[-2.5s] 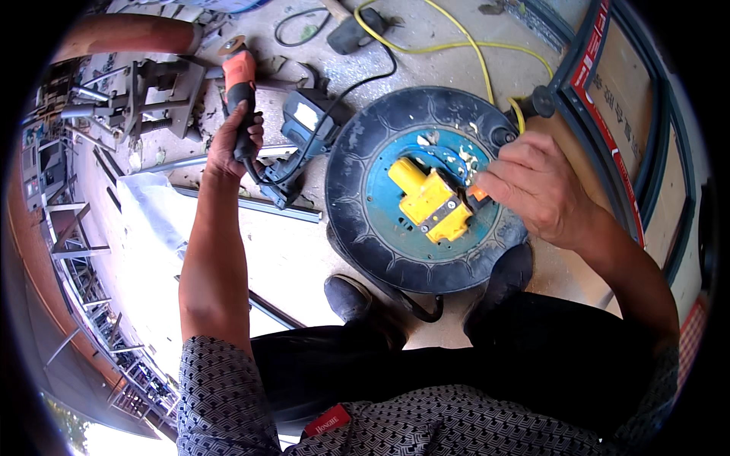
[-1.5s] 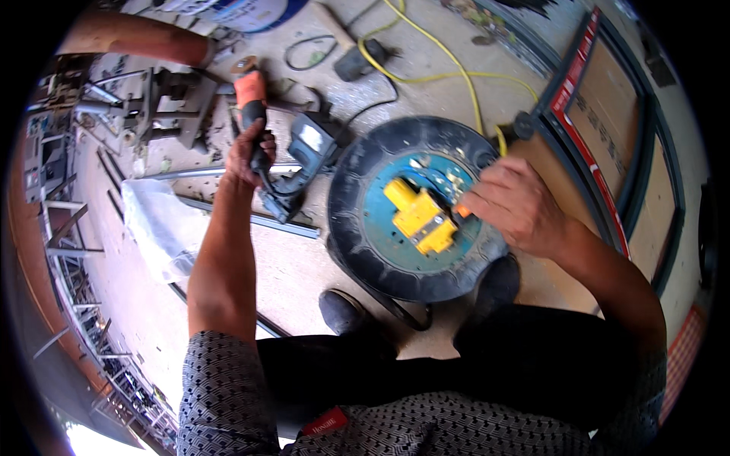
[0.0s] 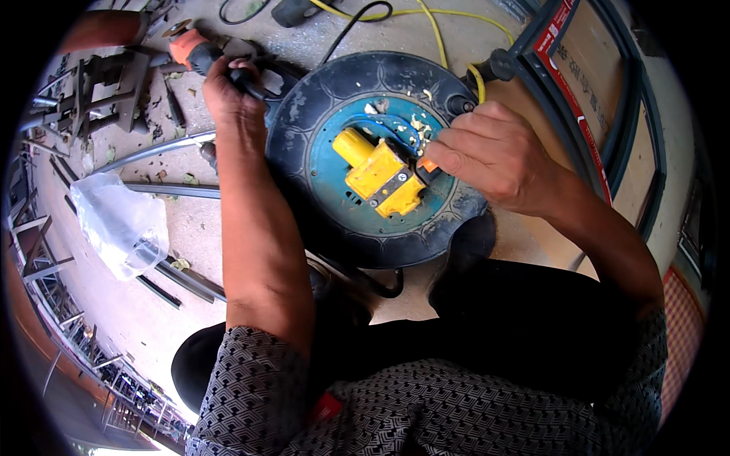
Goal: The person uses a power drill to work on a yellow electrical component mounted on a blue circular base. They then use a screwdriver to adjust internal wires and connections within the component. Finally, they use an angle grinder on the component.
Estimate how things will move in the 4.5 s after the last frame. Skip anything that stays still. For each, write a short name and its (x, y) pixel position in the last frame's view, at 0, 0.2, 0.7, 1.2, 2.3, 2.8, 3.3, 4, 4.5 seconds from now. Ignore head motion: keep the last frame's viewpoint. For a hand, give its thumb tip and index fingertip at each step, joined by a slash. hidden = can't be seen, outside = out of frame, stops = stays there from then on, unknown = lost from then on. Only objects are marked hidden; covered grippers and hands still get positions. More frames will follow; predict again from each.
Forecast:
left hand: (224, 57)/(224, 59) (224, 53)/(223, 57) (209, 48)/(219, 54) (222, 44)/(227, 54) (227, 50)/(229, 61) (226, 54)/(226, 65) (232, 73)/(233, 78) (216, 74)/(214, 80) (236, 50)/(235, 55)
right hand: (454, 158)/(438, 146) (453, 159)/(437, 148) (449, 169)/(436, 155) (447, 161)/(434, 147) (449, 158)/(436, 145) (449, 159)/(445, 154) (450, 158)/(446, 155) (457, 155)/(446, 157) (467, 164)/(450, 160)

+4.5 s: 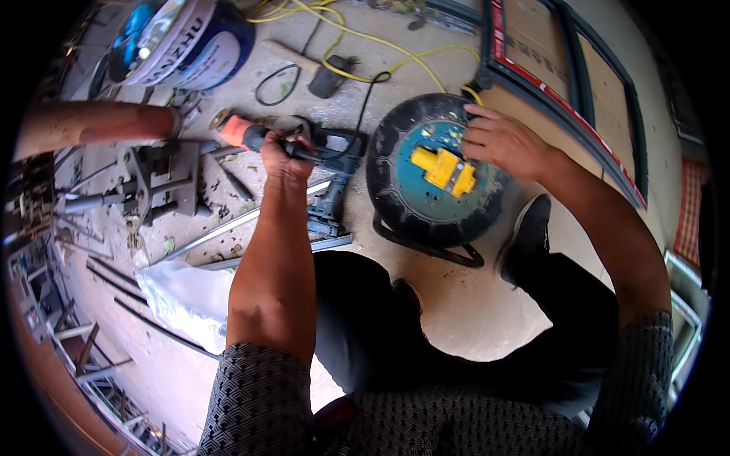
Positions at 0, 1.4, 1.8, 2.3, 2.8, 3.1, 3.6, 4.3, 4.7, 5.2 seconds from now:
orange and black angle grinder: (253, 136) (234, 152) (240, 146) (250, 141) (252, 138) (256, 138) (267, 132) (259, 136) (263, 138) (268, 140)
black and orange power plug: hidden (443, 147) (475, 173) (475, 186) (466, 179) (465, 179) (468, 177) (462, 178) (464, 175) (471, 177)
black and blue cable reel with yellow socket: (440, 170) (425, 172) (433, 168) stops
left hand: (281, 128)/(282, 133) (244, 142)/(245, 149) (255, 140)/(263, 143) (267, 134)/(270, 138) (275, 126)/(281, 129) (285, 124)/(287, 128) (297, 124)/(300, 131) (290, 125)/(291, 134) (297, 126)/(304, 132) (297, 127)/(303, 130)
right hand: (485, 148)/(474, 150) (457, 138)/(456, 134) (487, 179)/(487, 170) (485, 195)/(485, 187) (475, 190)/(477, 181) (474, 190)/(477, 181) (479, 191)/(479, 182) (469, 189)/(473, 182) (470, 189)/(471, 182) (472, 187)/(476, 175)

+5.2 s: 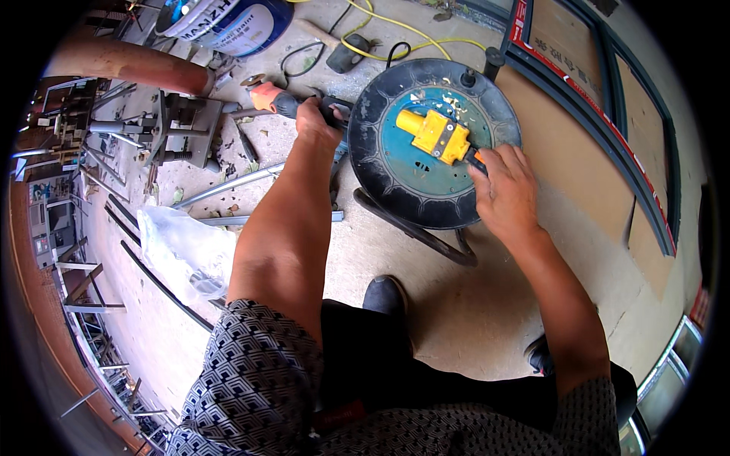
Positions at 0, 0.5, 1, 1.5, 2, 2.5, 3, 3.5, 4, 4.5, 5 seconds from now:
black and orange power plug: (477, 158) (478, 159) (478, 159) (479, 160) (484, 163) (499, 171) (457, 198) (453, 183) (450, 178) (446, 182) (444, 180)
left hand: (316, 98)/(321, 101) (293, 104)/(308, 113) (290, 103)/(305, 108) (307, 98)/(307, 106) (302, 97)/(306, 101) (316, 94)/(319, 98) (320, 104)/(324, 108) (323, 114)/(329, 118) stops
right hand: (476, 171)/(482, 157) (479, 172)/(484, 155) (480, 171)/(483, 155) (478, 171)/(484, 157) (479, 174)/(492, 164) (490, 180)/(499, 172) (449, 207)/(463, 206) (442, 189)/(465, 208) (436, 182)/(457, 200) (438, 198)/(476, 160) (432, 196)/(474, 121)

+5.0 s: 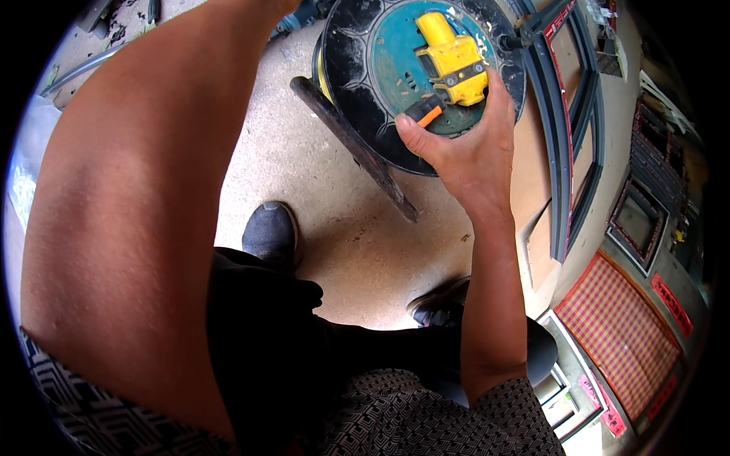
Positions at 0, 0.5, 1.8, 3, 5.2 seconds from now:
black and blue cable reel with yellow socket: (429, 67) (430, 69) (435, 64) (443, 61) (426, 55)
right hand: (402, 124)/(492, 73) (401, 112)/(486, 71) (408, 108)/(482, 71) (408, 111)/(490, 74) (401, 106)/(411, 141)

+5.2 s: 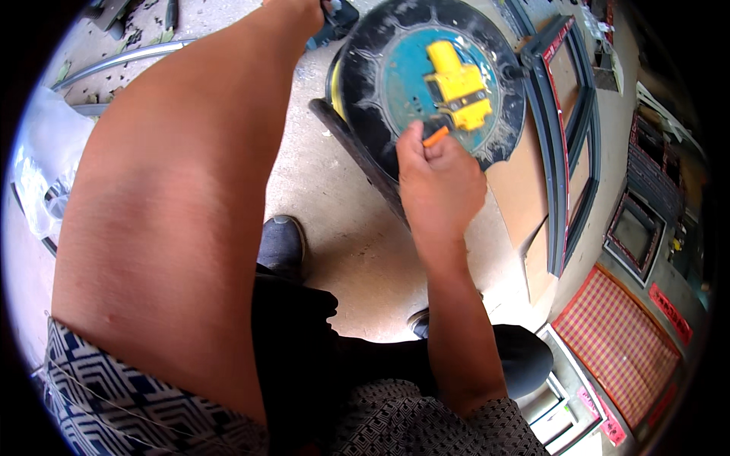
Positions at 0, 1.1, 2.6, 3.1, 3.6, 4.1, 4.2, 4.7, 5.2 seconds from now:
black and orange power plug: (433, 131) (432, 127) (429, 137) (429, 122) (424, 113) (425, 119) (426, 117) (423, 106) (422, 102)
left hand: outside outside outside/(316, 5) stops
right hand: (412, 131)/(420, 165) (408, 127)/(416, 161) (407, 140)/(409, 176) (410, 119)/(411, 160) (397, 112)/(404, 152) (406, 122)/(494, 106) (406, 118)/(505, 97) (395, 102)/(494, 95) (395, 102)/(490, 95)

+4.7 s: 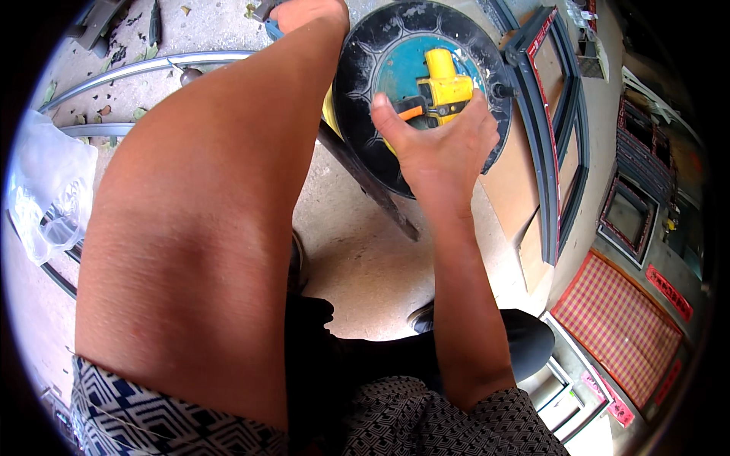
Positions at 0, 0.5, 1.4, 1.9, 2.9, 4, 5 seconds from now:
orange and black angle grinder: (265, 9) (264, 7) outside outside outside outside outside
black and orange power plug: (408, 108) (407, 104) (407, 101) (409, 104) (407, 93) (407, 114) (402, 97)
left hand: outside/(302, 8) outside/(296, 8) outside/(301, 14) outside/(296, 13) (315, 1)/(293, 18) outside/(292, 1) outside
right hand: (380, 107)/(478, 93) (381, 106)/(474, 93) (380, 93)/(468, 95) (381, 102)/(472, 88) (391, 82)/(460, 91) (390, 105)/(468, 83) (380, 93)/(469, 85)

